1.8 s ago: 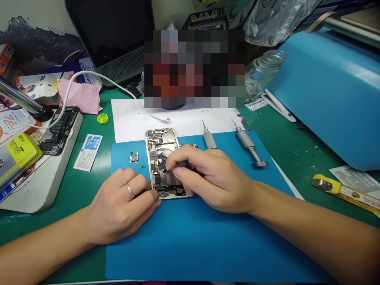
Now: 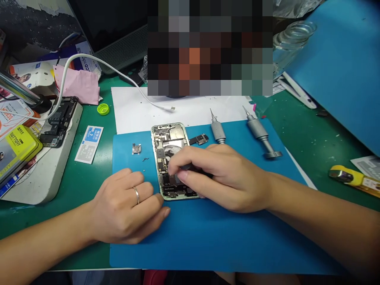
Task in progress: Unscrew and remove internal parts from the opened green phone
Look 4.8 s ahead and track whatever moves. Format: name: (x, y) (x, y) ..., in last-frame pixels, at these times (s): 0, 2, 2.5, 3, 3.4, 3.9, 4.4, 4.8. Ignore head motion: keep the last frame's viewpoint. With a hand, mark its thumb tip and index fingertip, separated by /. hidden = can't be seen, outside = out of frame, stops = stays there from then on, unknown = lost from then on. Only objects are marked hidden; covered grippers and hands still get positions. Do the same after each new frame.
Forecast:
dark gray precision screwdriver: (191, 168) (198, 181) (188, 184) (175, 187) (162, 193) (165, 192) (169, 190) (171, 189)
left hand: (167, 206)/(157, 204) (170, 202)/(149, 202) (169, 199)/(150, 199) (168, 200)/(152, 197) (166, 197)/(150, 196) (162, 194)/(151, 194) (161, 193)/(151, 192) (167, 199)/(148, 198)
right hand: (182, 171)/(174, 179) (175, 193)/(158, 180) (177, 196)/(158, 182) (174, 195)/(156, 185) (171, 196)/(150, 188) (166, 189)/(149, 187) (167, 193)/(151, 184) (169, 194)/(158, 183)

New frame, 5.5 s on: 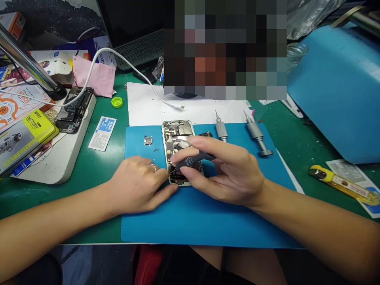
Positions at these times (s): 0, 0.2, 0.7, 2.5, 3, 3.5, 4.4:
dark gray precision screwdriver: (193, 159) (200, 158) (195, 161) (209, 162) (226, 162) (229, 146) (226, 143)
left hand: (176, 185)/(155, 186) (177, 186)/(155, 186) (177, 185)/(156, 187) (176, 184)/(167, 176) (170, 176)/(165, 179) (152, 155)/(148, 158) (156, 171)/(158, 174)
right hand: (183, 168)/(194, 140) (186, 167)/(206, 138) (184, 170)/(192, 142) (189, 169)/(211, 121) (203, 174)/(184, 155) (195, 157)/(202, 121) (202, 152)/(209, 124)

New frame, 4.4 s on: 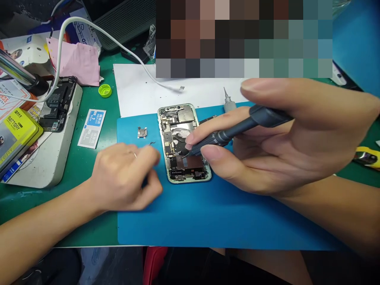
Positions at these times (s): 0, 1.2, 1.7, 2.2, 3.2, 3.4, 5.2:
dark gray precision screwdriver: (235, 131) (235, 164) hidden hidden (205, 169) (204, 168) (216, 147)
left hand: (150, 169)/(152, 171) (175, 202)/(182, 177) (172, 202)/(181, 180) (173, 203)/(178, 184) (170, 199)/(178, 184) (168, 199)/(178, 183) (172, 201)/(182, 178)

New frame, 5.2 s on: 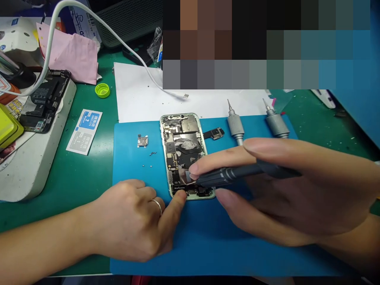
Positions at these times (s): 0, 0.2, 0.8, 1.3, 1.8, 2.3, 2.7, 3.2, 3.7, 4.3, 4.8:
dark gray precision screwdriver: (240, 172) (245, 172) (258, 171) (269, 171) (267, 170) (267, 171) hidden hidden hidden hidden hidden
left hand: (174, 222)/(185, 194) (173, 218)/(184, 192) (181, 205)/(184, 182) (170, 191)/(167, 196) (173, 192)/(168, 196) (175, 190)/(168, 195) (173, 190)/(174, 188) (147, 171)/(145, 169) (140, 167)/(136, 171) (146, 167)/(142, 173) (188, 189)/(180, 190)

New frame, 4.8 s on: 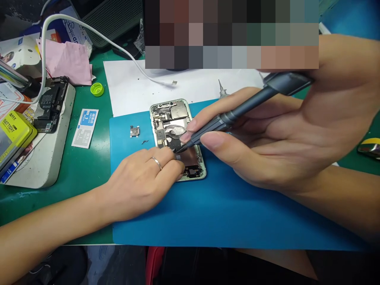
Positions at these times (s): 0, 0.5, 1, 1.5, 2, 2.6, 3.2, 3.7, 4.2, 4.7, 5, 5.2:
dark gray precision screwdriver: (243, 109) (238, 112) (230, 114) (204, 136) (208, 132) (252, 103) (254, 97) stops
silver precision screwdriver: (224, 95) (224, 95) (224, 95) (224, 95) (224, 95) (224, 95) (224, 95) (224, 95) (224, 95) (267, 90) hidden hidden
left hand: (177, 171)/(172, 174) (174, 169)/(170, 174) (167, 175)/(168, 167) (169, 178)/(166, 171) (168, 179)/(168, 171) (163, 180)/(166, 168) (163, 177)/(167, 168) (163, 172)/(161, 171) (158, 180)/(137, 194) (159, 179)/(140, 192) stops

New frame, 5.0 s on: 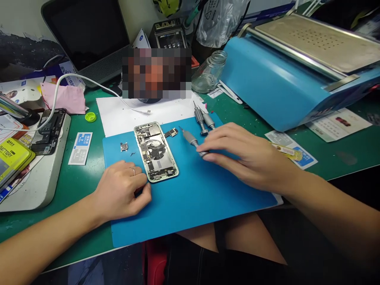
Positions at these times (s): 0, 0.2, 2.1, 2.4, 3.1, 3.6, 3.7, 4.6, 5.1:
silver precision screwdriver: (192, 140) (226, 163) hidden hidden (169, 174) (156, 178) (152, 179) (153, 171) (145, 171)
left hand: (149, 182)/(135, 196) (149, 182)/(136, 196) (157, 182)/(144, 191) (158, 183)/(143, 193) (157, 182)/(144, 192) stops
right hand: (206, 155)/(197, 155) (247, 163)/(232, 164) unknown

